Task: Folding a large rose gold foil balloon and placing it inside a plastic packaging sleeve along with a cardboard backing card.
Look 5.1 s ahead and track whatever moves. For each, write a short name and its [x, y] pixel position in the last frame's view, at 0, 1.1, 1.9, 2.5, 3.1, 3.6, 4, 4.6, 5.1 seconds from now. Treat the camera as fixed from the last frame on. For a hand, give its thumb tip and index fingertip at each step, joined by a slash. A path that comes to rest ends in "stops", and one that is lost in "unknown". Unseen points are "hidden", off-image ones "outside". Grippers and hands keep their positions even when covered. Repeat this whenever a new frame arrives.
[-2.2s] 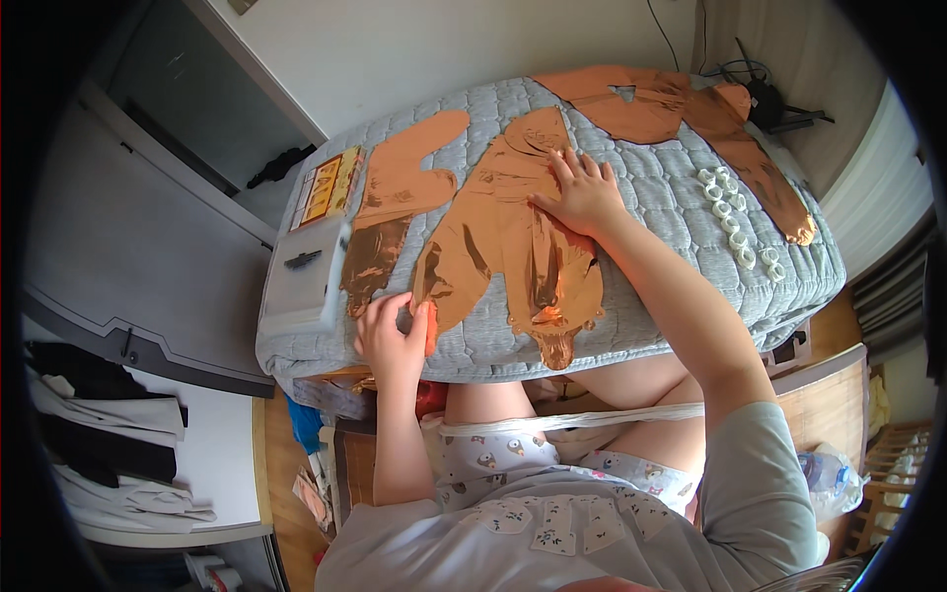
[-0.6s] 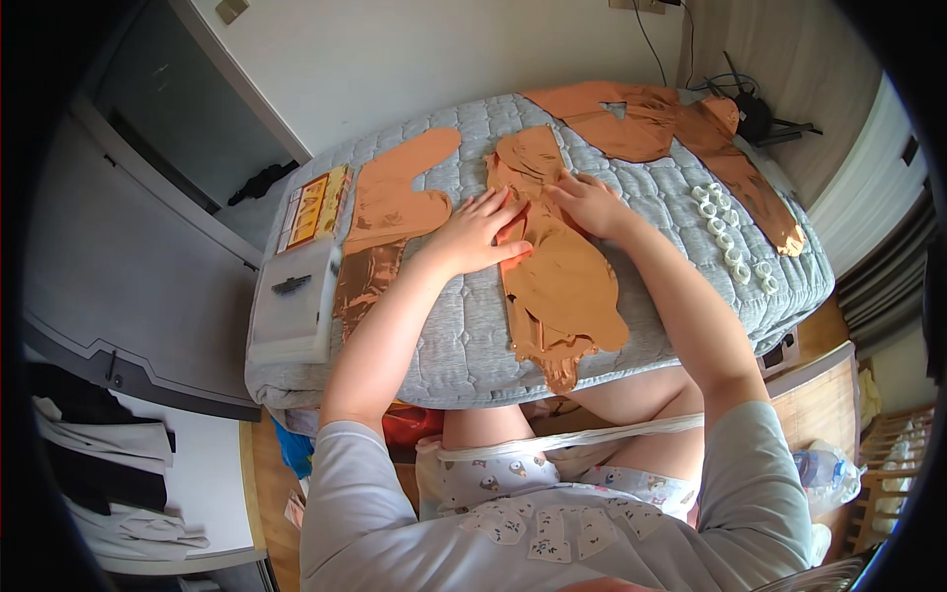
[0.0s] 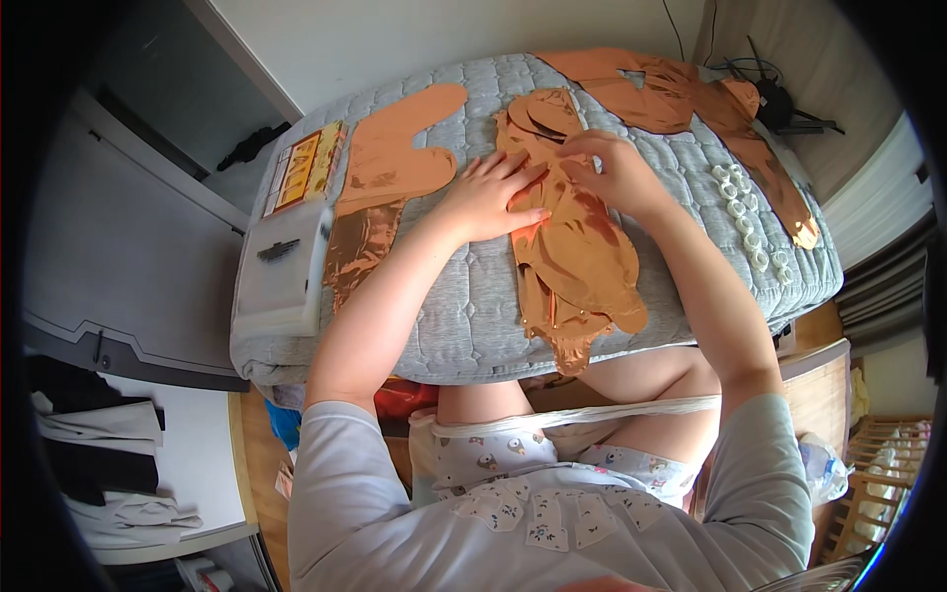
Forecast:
left hand: [544, 220]/[539, 166] [505, 166]/[497, 141] [515, 163]/[517, 121] [562, 222]/[563, 167] [560, 233]/[561, 166] [560, 217]/[557, 162] [563, 244]/[559, 166] stops
right hand: [569, 178]/[563, 158] [552, 314]/[512, 259] [561, 320]/[515, 254] [626, 233]/[624, 196] [615, 266]/[603, 235] [573, 311]/[554, 272] [592, 271]/[577, 246] [596, 290]/[568, 194] [597, 270]/[577, 191]

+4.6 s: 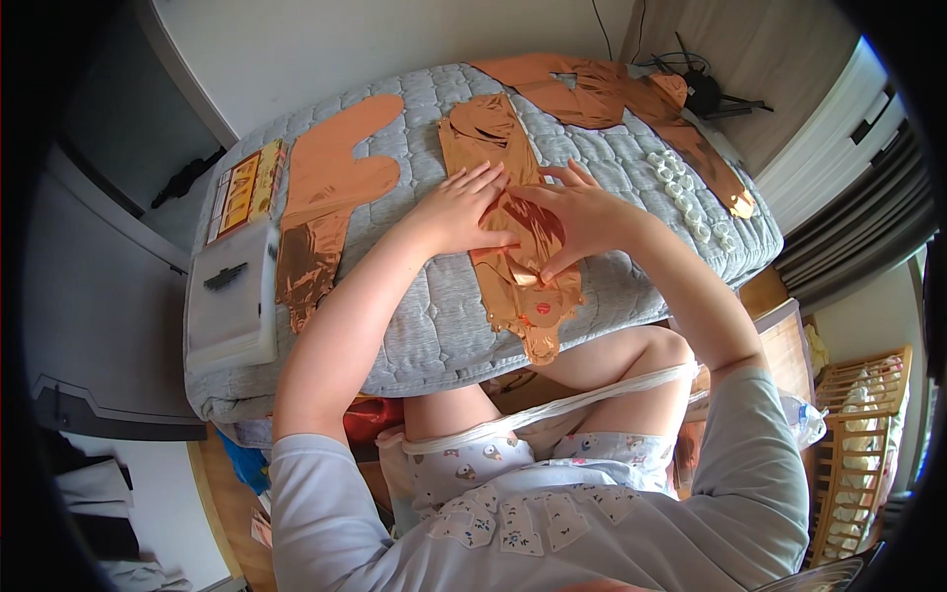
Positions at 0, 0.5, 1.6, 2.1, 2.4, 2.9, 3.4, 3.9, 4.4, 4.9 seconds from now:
rose gold foil letter A balloon: [512, 225] [513, 223] [509, 257] [511, 266] [510, 267] [515, 266] [509, 224] [504, 214] stops
left hand: [510, 243]/[503, 170] [513, 244]/[501, 170] [515, 278]/[516, 201] [492, 350]/[520, 299] [493, 332]/[523, 300] [477, 328]/[515, 301] [489, 289]/[489, 281] [485, 288]/[460, 228] [515, 330]/[512, 284] [527, 341]/[529, 289]
right hand: [551, 280]/[514, 191] [551, 260]/[524, 188] [560, 309]/[536, 294] [566, 320]/[546, 299] [574, 315]/[552, 290] [565, 333]/[538, 319] [547, 271]/[536, 254] [524, 253]/[529, 260] [525, 254]/[542, 264] [565, 274]/[571, 242]

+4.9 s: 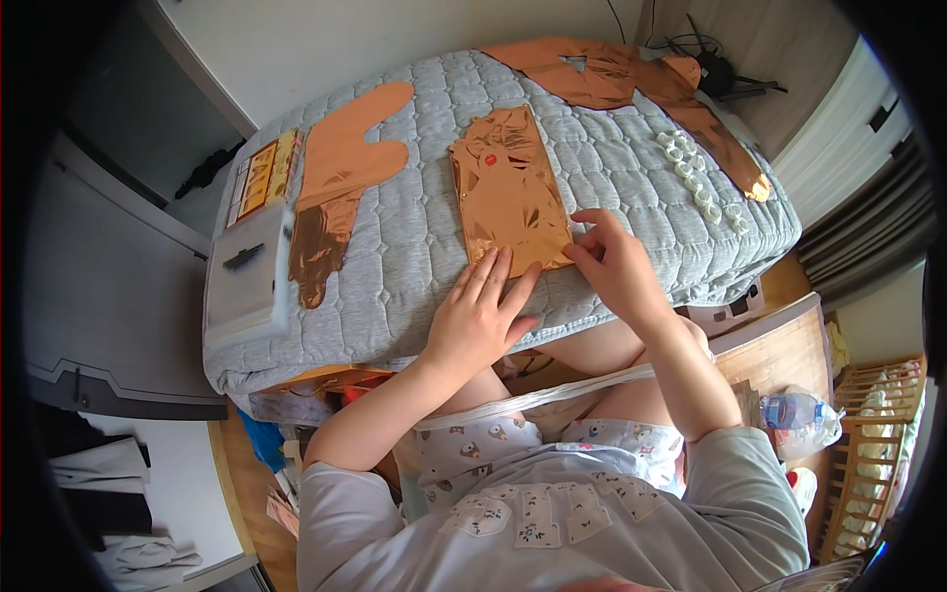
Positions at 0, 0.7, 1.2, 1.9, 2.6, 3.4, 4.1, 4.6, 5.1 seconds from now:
rose gold foil letter A balloon: [511, 192] [511, 190] [510, 192] [510, 196] [510, 196] [510, 196] [510, 196] [515, 197] [519, 240]
left hand: [532, 319]/[533, 266] [533, 326]/[524, 262] [504, 328]/[501, 274] outside unknown
right hand: [571, 252]/[577, 221] [562, 278]/[546, 250] [541, 316]/[529, 263] [549, 309]/[538, 260] [545, 305]/[536, 257] [543, 307]/[532, 258] [575, 290]/[572, 188] [566, 304]/[551, 188] [579, 289]/[554, 241]

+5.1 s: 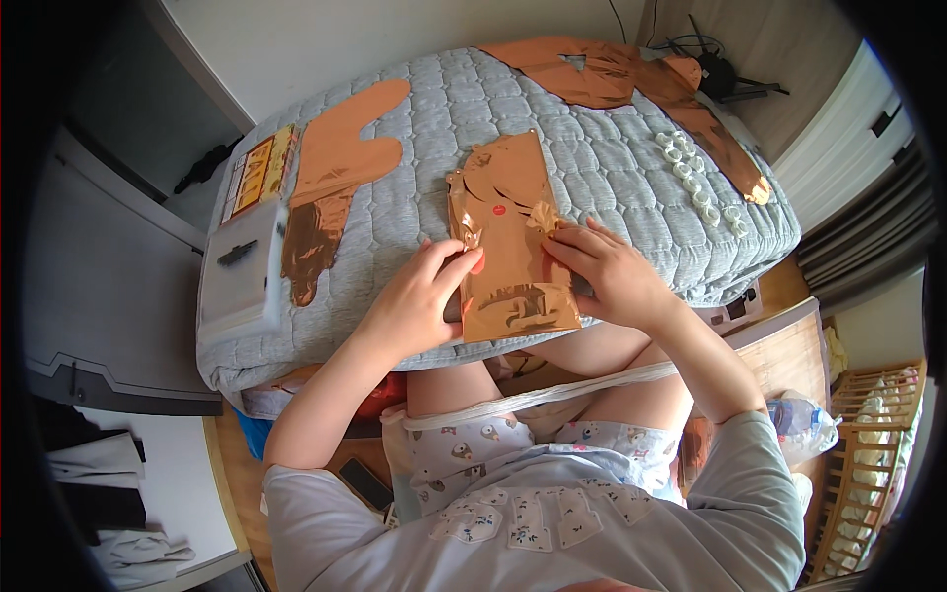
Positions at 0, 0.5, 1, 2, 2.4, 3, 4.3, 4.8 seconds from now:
rose gold foil letter A balloon: [512, 240] [510, 243] [511, 244] [495, 192] [497, 192] [506, 193] stops
left hand: [471, 326]/[479, 254] [468, 313]/[479, 249] [463, 294]/[488, 253] [461, 231]/[430, 170] [478, 199]/[448, 142] [517, 226]/[500, 161] [517, 234]/[501, 165] [517, 247]/[503, 168]
right hand: [573, 291]/[547, 241] [562, 282]/[541, 239] [556, 276]/[535, 247] [528, 192]/[550, 211] [524, 192]/[545, 207] [556, 216]/[557, 193] [545, 295]/[537, 240] [480, 201]/[480, 154]

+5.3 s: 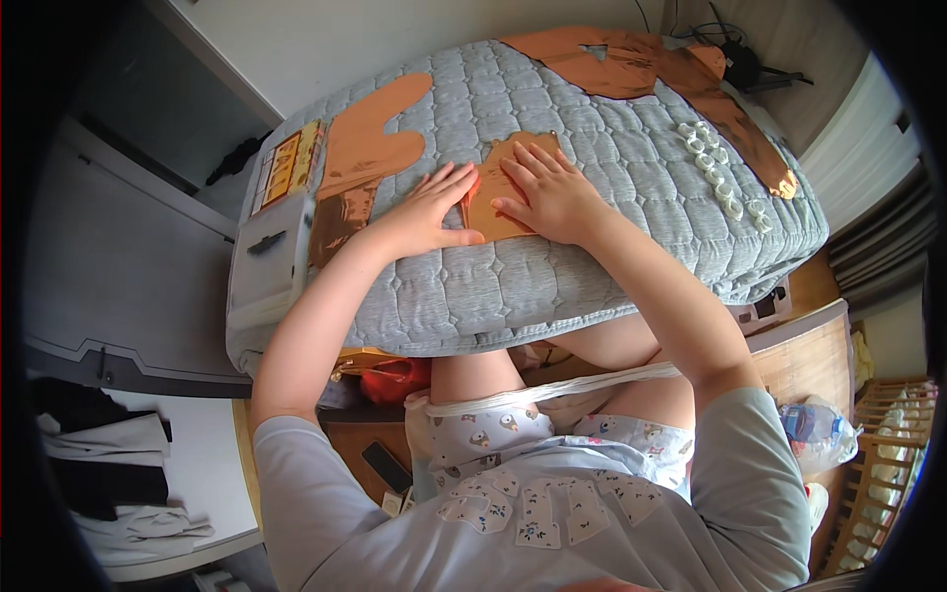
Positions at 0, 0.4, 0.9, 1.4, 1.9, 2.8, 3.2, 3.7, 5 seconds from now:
rose gold foil letter A balloon: [512, 188] [515, 187] [514, 188] [514, 188] [514, 190] [523, 185] [540, 237] [532, 242] [527, 247]
left hand: [481, 241]/[475, 169] [476, 253]/[469, 163] [453, 273]/[463, 233] [437, 277]/[462, 240] [458, 285]/[475, 243] [529, 275]/[519, 205] [479, 258]/[465, 243] [486, 219]/[470, 186] [518, 219]/[532, 176]

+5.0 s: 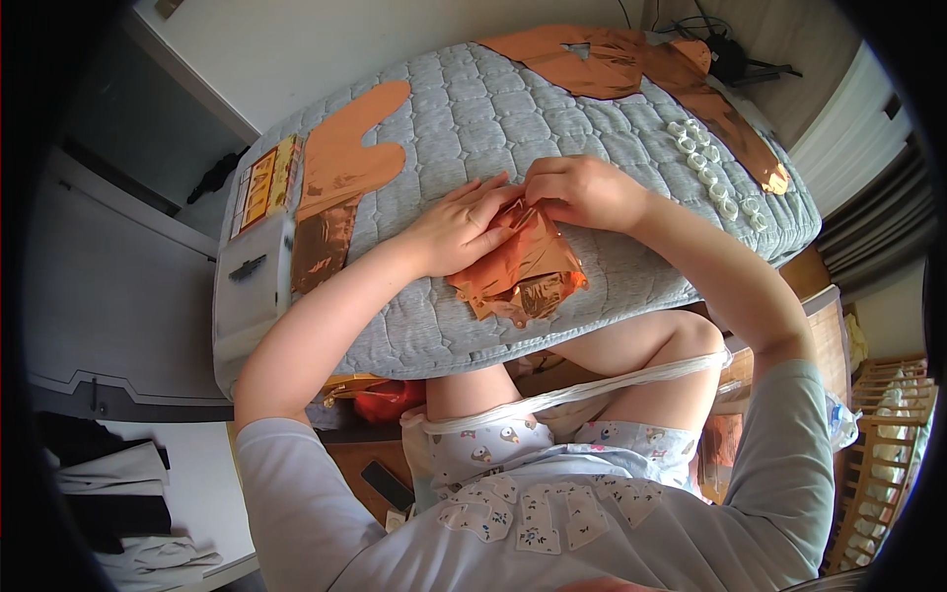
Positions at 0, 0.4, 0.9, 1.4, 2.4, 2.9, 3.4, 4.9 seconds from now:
left hand: [507, 231]/[520, 185] [511, 231]/[520, 182] [509, 232]/[519, 180] [509, 235]/[526, 187] [524, 247]/[540, 201] [519, 286]/[544, 200] [515, 259]/[542, 206] [501, 232]/[539, 220]
right hand: [547, 211]/[534, 201] [552, 216]/[532, 207] [554, 221]/[535, 211] [558, 239]/[542, 225] [565, 267]/[543, 245] [564, 282]/[557, 270] [547, 249]/[549, 246] [536, 295]/[523, 255]

